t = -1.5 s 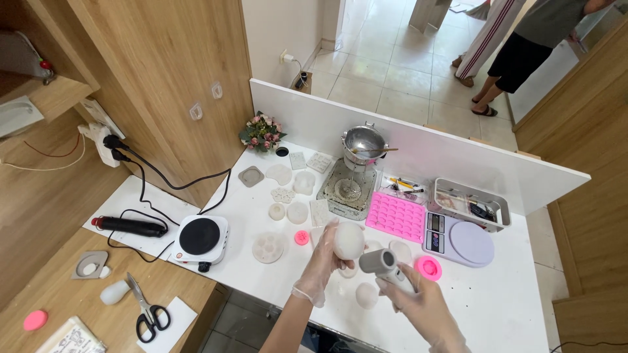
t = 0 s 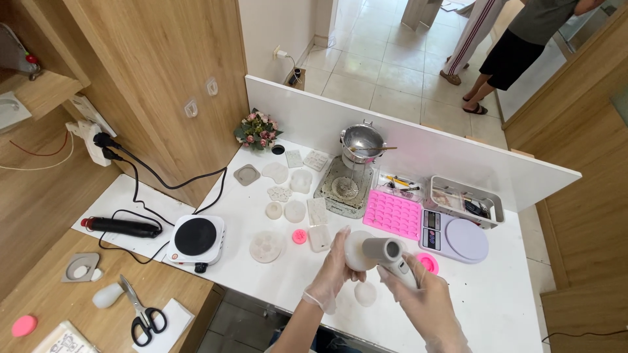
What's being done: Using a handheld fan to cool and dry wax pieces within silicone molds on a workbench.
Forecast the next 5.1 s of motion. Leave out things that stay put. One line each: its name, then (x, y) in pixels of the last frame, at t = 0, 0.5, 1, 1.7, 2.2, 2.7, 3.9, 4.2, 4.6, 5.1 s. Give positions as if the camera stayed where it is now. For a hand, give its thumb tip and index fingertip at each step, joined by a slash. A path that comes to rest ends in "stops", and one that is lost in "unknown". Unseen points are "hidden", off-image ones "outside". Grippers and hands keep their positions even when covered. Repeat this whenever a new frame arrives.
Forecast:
grey handheld fan: (391, 258) (386, 270) (393, 265) (392, 266) (391, 266) stops
right hand: (383, 277)/(400, 257) (383, 291)/(393, 266) (387, 286)/(400, 264) (386, 286)/(397, 266) stops

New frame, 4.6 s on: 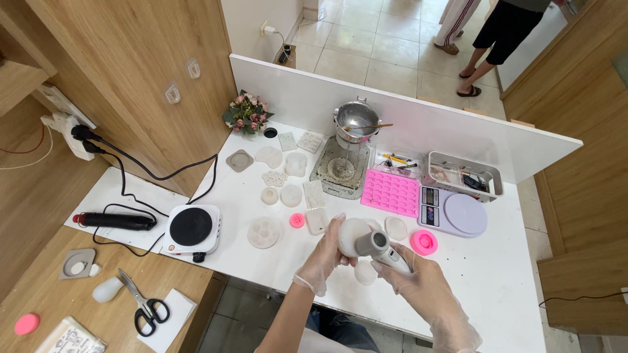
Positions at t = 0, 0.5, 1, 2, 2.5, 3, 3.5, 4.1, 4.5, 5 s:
grey handheld fan: (382, 249) (380, 250) (379, 250) (379, 245) (377, 247) (376, 243) (373, 239) (381, 241) (375, 242) (359, 254)
right hand: (376, 270)/(388, 250) (376, 269)/(387, 250) (374, 270)/(385, 250) (373, 265)/(384, 244) (372, 267)/(386, 244) (371, 263)/(384, 244) (369, 261)/(382, 237) (377, 254)/(386, 241) (373, 255)/(381, 242) (359, 266)/(363, 249)

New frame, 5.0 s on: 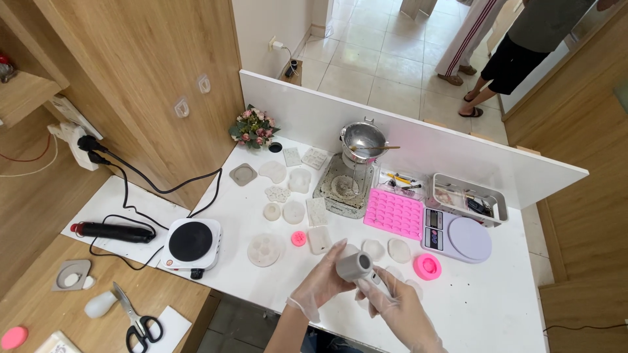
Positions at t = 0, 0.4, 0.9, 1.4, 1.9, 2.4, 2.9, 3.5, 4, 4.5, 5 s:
grey handheld fan: (363, 272) (328, 298) (334, 309) (334, 321) (331, 325) (320, 322) (316, 320) (318, 317) (320, 314) (319, 311) (311, 304)
round white silicone mold with wax: (347, 257) (300, 294) (305, 293) (311, 305) stops
left hand: (341, 240)/(360, 251) (309, 307)/(301, 274) (307, 311)/(300, 276) (313, 325)/(303, 291) (317, 332)/(307, 294) (314, 333)/(309, 294) (314, 331)/(308, 294) (315, 333)/(308, 296) stops
right hand: (363, 284)/(367, 267) (328, 312)/(330, 300) (329, 320)/(326, 320) (357, 302)/(326, 316) (343, 312)/(326, 326) (318, 316)/(317, 328) (314, 313)/(314, 329) (318, 311)/(315, 327) (321, 308)/(317, 323) (319, 305)/(318, 316) (312, 295)/(310, 314)

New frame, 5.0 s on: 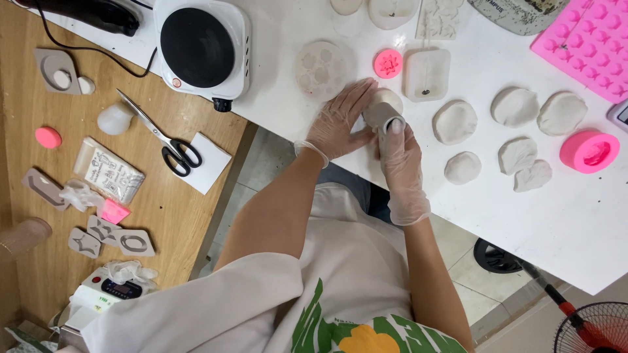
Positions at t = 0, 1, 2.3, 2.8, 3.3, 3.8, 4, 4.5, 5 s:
grey handheld fan: (387, 123) (400, 119) (404, 120) (408, 133) (377, 136) (405, 113) (386, 123) (409, 127) (373, 142)
right hand: (395, 116)/(381, 129) (408, 117)/(392, 131) (383, 129)/(393, 124) (389, 148)/(400, 139) (360, 145)/(374, 139) (384, 121)/(400, 113) (369, 130)/(385, 123) (390, 132)/(403, 126) (358, 149)/(370, 143)

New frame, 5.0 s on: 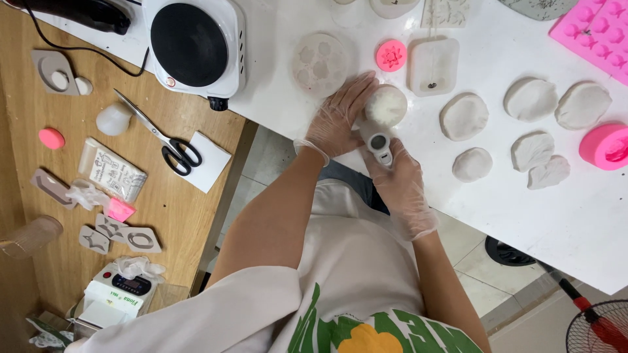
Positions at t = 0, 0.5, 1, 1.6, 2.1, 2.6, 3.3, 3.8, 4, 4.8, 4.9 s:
grey handheld fan: (378, 143) (399, 124) (408, 137) (429, 126) (440, 130) (451, 148) (459, 154) (465, 169) (446, 176) (373, 153) (377, 145)
round translucent multi-cavity mold: (320, 63) (320, 63) (320, 63) (320, 63) (320, 63) (320, 63) (320, 63) (341, 79) (364, 112) stops
left hand: (370, 132)/(379, 82) (378, 132)/(380, 83) (378, 132)/(377, 81) (381, 132)/(382, 84) (406, 143)/(387, 105) (418, 149)/(405, 109) (349, 103)/(290, 61) (362, 108)/(321, 49) (371, 140)/(360, 77) (359, 150)/(355, 78) (359, 149)/(355, 78)
right hand: (362, 151)/(375, 144) (377, 131)/(392, 125) (392, 148)/(405, 138) (403, 137)/(421, 125) (413, 140)/(417, 140) (425, 160)/(431, 154) (432, 167)/(434, 164) (436, 182)/(440, 174) (420, 182)/(421, 176) (359, 166)/(380, 148) (357, 159)/(382, 142)

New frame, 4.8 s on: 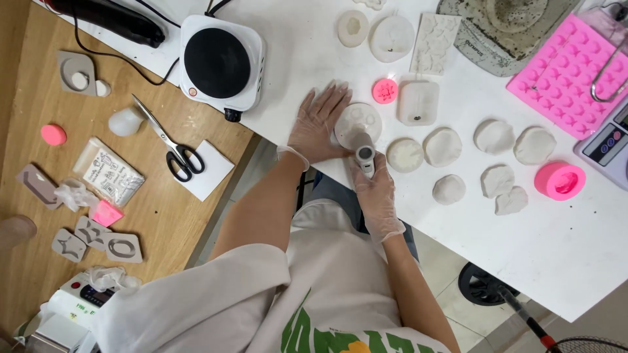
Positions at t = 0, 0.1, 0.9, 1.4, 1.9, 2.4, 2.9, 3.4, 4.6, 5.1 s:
grey handheld fan: (364, 154) (367, 147) (357, 125) (374, 121) (382, 136) (372, 144) (386, 133) (374, 125) (364, 101) (353, 112)
round translucent multi-cavity mold: (357, 126) (357, 124) (363, 108) stops
left hand: (350, 156)/(350, 93) (350, 154)/(350, 92) (349, 152)/(347, 94) (356, 153)/(347, 95) (356, 153)/(349, 93) (355, 151)/(351, 92) (357, 151)/(351, 94) (357, 146)/(351, 87) (355, 120)/(348, 66) (351, 117)/(349, 60)
right hand: (352, 164)/(370, 151) (350, 156)/(371, 147) (347, 141)/(366, 132) (367, 131)/(370, 135) (368, 151)/(380, 143) (361, 155)/(376, 148) (367, 144)/(385, 134) (378, 135)/(374, 136) (356, 117)/(371, 103) (347, 134)/(361, 113)

